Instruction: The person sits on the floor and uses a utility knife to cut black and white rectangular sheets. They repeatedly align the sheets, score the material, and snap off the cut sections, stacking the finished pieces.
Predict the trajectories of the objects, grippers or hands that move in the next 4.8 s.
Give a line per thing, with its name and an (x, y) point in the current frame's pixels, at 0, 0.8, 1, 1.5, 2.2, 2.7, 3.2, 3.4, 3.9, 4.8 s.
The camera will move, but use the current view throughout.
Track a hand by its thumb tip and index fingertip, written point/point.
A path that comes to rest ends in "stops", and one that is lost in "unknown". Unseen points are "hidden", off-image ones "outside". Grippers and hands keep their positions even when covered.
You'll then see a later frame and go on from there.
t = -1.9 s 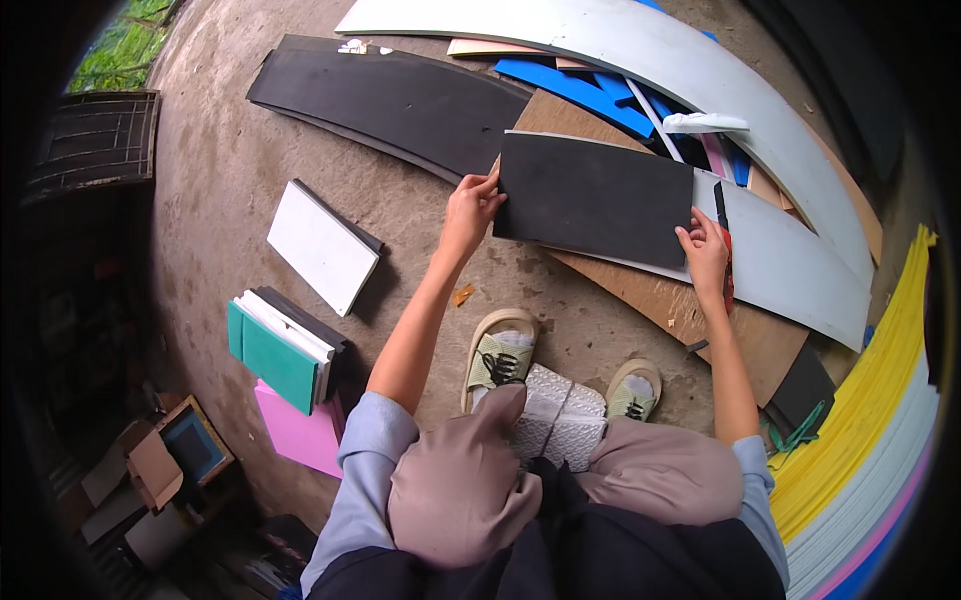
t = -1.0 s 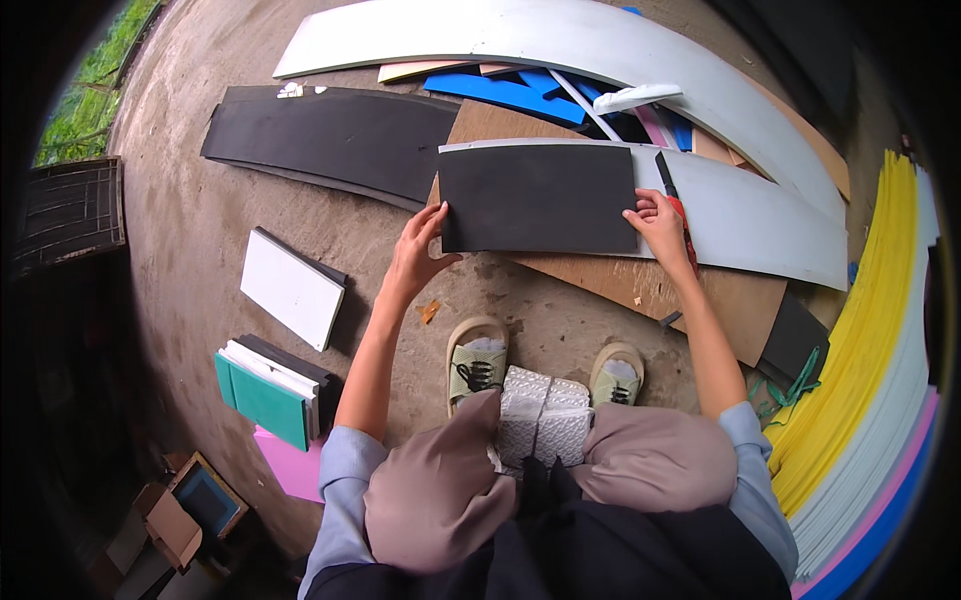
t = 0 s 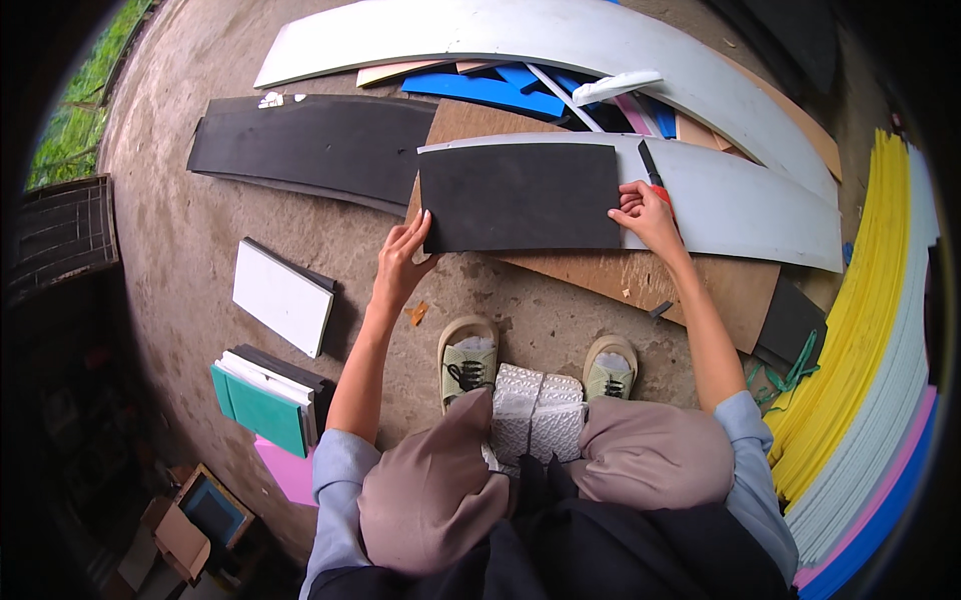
left hand: (434, 257)/(431, 211) (431, 209)/(411, 186) (445, 197)/(425, 173) (441, 219)/(439, 195) (446, 231)/(442, 192) (433, 236)/(431, 196) (425, 237)/(424, 200) (432, 245)/(433, 214) (441, 257)/(441, 222) (591, 255)/(593, 185)
right hand: (610, 213)/(620, 193) (616, 211)/(628, 185) (624, 210)/(633, 186) (631, 210)/(638, 187) (634, 205)/(640, 182) (625, 205)/(629, 186) (615, 210)/(623, 193) (612, 209)/(621, 193) (613, 211)/(621, 193) (645, 203)/(660, 182)

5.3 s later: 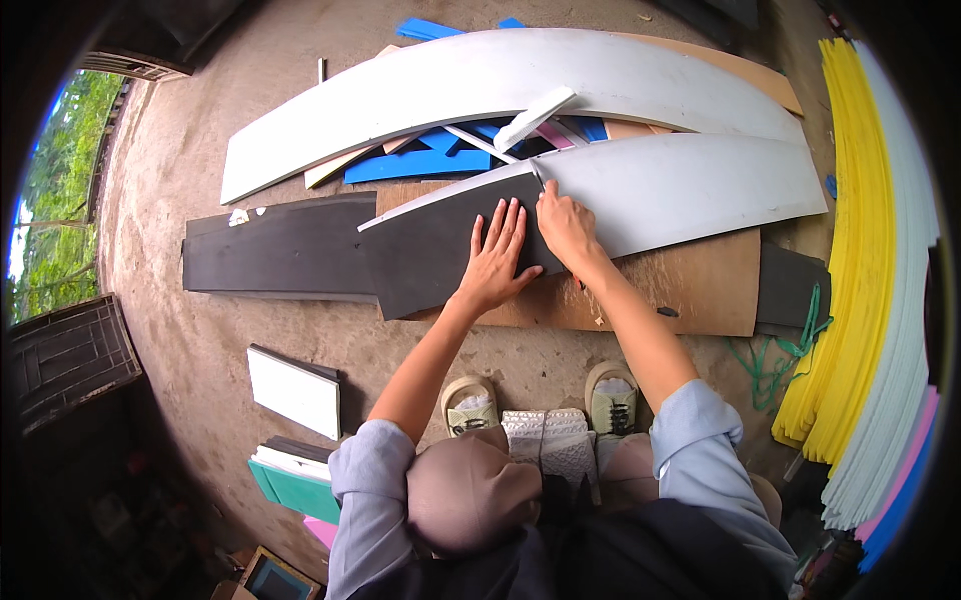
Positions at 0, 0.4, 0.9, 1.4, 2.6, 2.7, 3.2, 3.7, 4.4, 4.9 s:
black rectangular foam sheet: (453, 247) (451, 248) (451, 246) (453, 243) (452, 248) (455, 247) (450, 245) (455, 244) (313, 253) (312, 266)
red utility knife: (553, 207) (549, 209) (554, 222) (583, 321) (556, 222) (560, 225) (585, 326) (616, 296) (579, 251) (605, 227)
white rectangular foam piece: hidden hidden hidden hidden hidden hidden hidden hidden (472, 233) (454, 247)
left hand: (541, 271)/(522, 210) (544, 270)/(525, 208) (543, 269)/(525, 207) (539, 264)/(523, 200) (548, 273)/(524, 208) (550, 271)/(526, 208) (545, 264)/(523, 200) (569, 248)/(537, 198) (418, 229)/(400, 196) (529, 203)/(506, 168)
right hand: (540, 197)/(552, 191) (537, 198)/(548, 193) (536, 195)/(546, 191) (566, 276)/(570, 274) (536, 197)/(548, 188) (538, 196)/(547, 191) (567, 280)/(573, 281) (606, 249)/(607, 257) (567, 218)/(576, 217) (590, 206)/(598, 203)

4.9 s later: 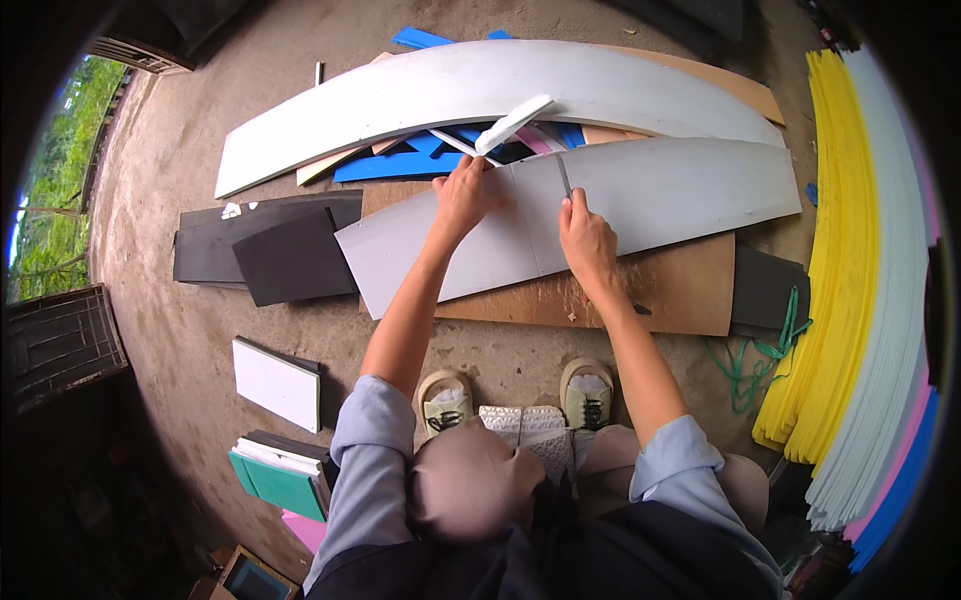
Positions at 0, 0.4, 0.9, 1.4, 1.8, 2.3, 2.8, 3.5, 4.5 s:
black rectangular foam sheet: (293, 256) (293, 256) (293, 256) (293, 256) (293, 256) (293, 256) (293, 256) (293, 256) (304, 237)
red utility knife: (577, 222) (598, 227) (580, 284) (566, 291) (562, 306) (597, 321) (648, 236) (550, 284) (535, 239)
long white foam sheet: (661, 192) (689, 184) (706, 197) (694, 188) (689, 192) (682, 153) stops
white rectangular foam piece: (435, 243) (444, 233) (440, 229) (434, 228) (433, 223) (443, 216) (498, 234) (428, 235) (454, 212)
left hand: (508, 203)/(488, 169) (539, 164)/(529, 154) (543, 217)/(538, 213) (541, 210)/(533, 200) (543, 210)/(536, 202) (546, 200)/(541, 188) (495, 138)/(483, 114) (392, 259)/(363, 239) (307, 289)/(308, 279)
right hand: (565, 204)/(573, 203) (585, 197)/(591, 197) (564, 241)/(574, 234) (554, 244)/(566, 237) (548, 247)/(552, 240) (571, 262)/(581, 265) (570, 162)/(612, 147) (547, 238)/(556, 244) (517, 213)/(532, 201)

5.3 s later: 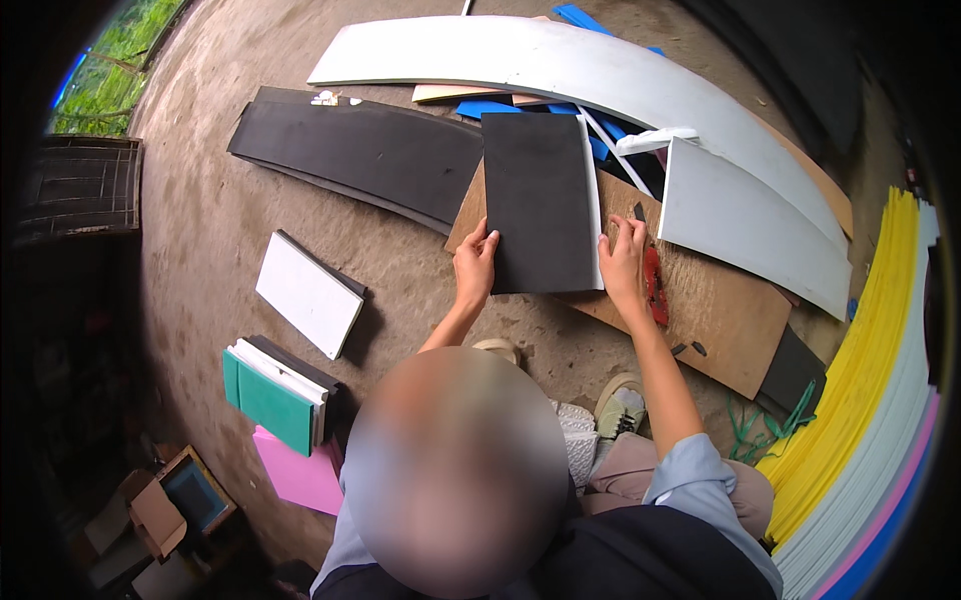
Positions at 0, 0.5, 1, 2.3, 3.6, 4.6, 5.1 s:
left hand: (493, 233)/(483, 219) (501, 242)/(493, 211) (502, 239)/(495, 208) (504, 237)/(501, 205) (503, 252)/(495, 218) (510, 189)/(489, 164) (508, 193)/(475, 129)
right hand: (604, 239)/(617, 218) (587, 240)/(599, 213) (589, 240)/(600, 212) (588, 244)/(606, 217) (590, 246)/(600, 215) (583, 246)/(600, 209) (580, 250)/(596, 211)

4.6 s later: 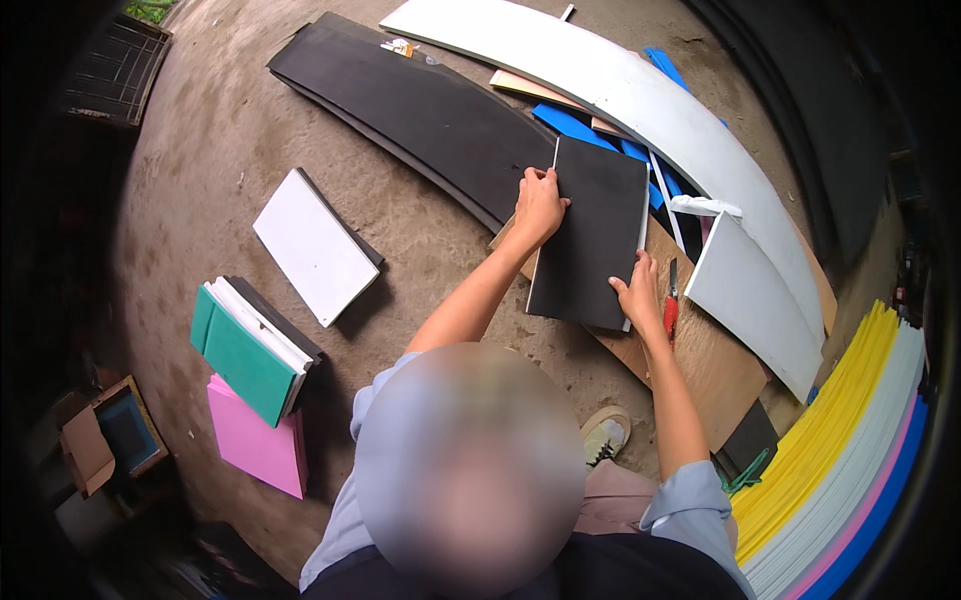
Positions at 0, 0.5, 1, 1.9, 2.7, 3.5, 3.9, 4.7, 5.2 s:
red utility knife: (671, 303) (671, 303) (671, 303) (671, 303) (657, 246) (639, 308) (620, 390) (650, 223) (648, 238)
left hand: (566, 204)/(554, 173) (563, 208)/(552, 134) (551, 206)/(590, 134) (563, 326)/(588, 265) (582, 283)/(607, 195) (590, 284)/(609, 195) (588, 278)/(607, 191) (592, 289)/(613, 200) (598, 282)/(609, 197)
right hand: (614, 280)/(640, 252) (611, 283)/(637, 252) (606, 284)/(635, 255) (605, 272)/(632, 247) (649, 206)/(656, 207) (633, 273)/(635, 266) (609, 365)/(612, 360) (639, 189)/(646, 194) (634, 228)/(630, 237)

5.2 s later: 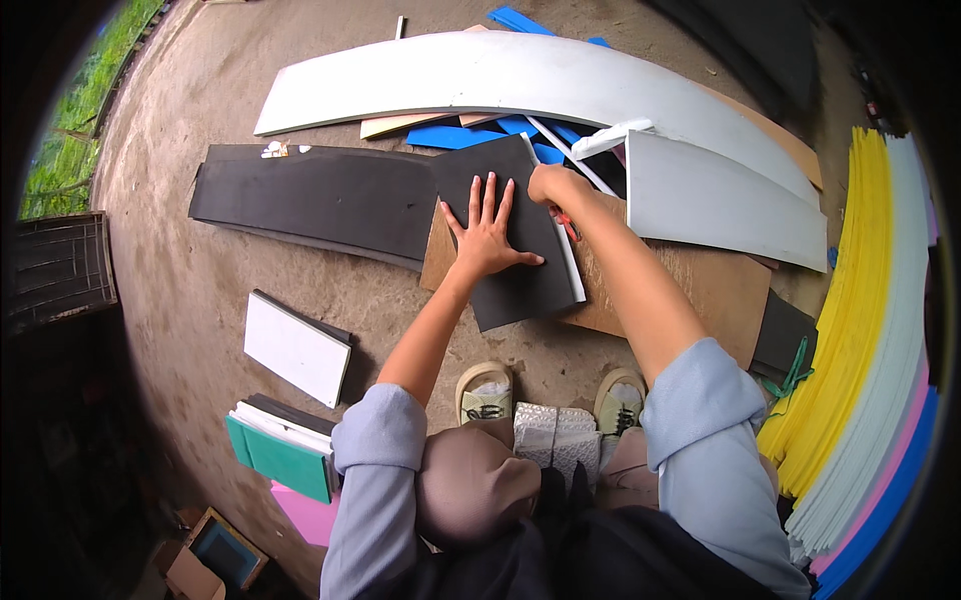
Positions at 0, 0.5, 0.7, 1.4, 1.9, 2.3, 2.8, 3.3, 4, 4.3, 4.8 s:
black rectangular foam sheet: (503, 229) (507, 230) (509, 230) (502, 230) (469, 223) (424, 284) stops
red utility knife: (556, 206) (598, 359) (598, 380) (582, 257) (586, 228) (695, 175) (743, 226) (689, 248) (669, 278) (669, 279) (671, 307)
white rectangular foam piece: (565, 243) (565, 243) (565, 243) (565, 243) (539, 221) (634, 217) (637, 284) (604, 341) (602, 347) (605, 351) (617, 360)
right hand: (545, 198)/(548, 208) (586, 327)/(588, 322) (585, 342)/(590, 337) (564, 239)/(580, 234) (555, 219)/(572, 204) (660, 173)/(683, 158) (721, 186)/(726, 181) (671, 217)/(680, 211) (643, 223)/(654, 216) (645, 223)/(654, 218) (646, 238)/(648, 242)

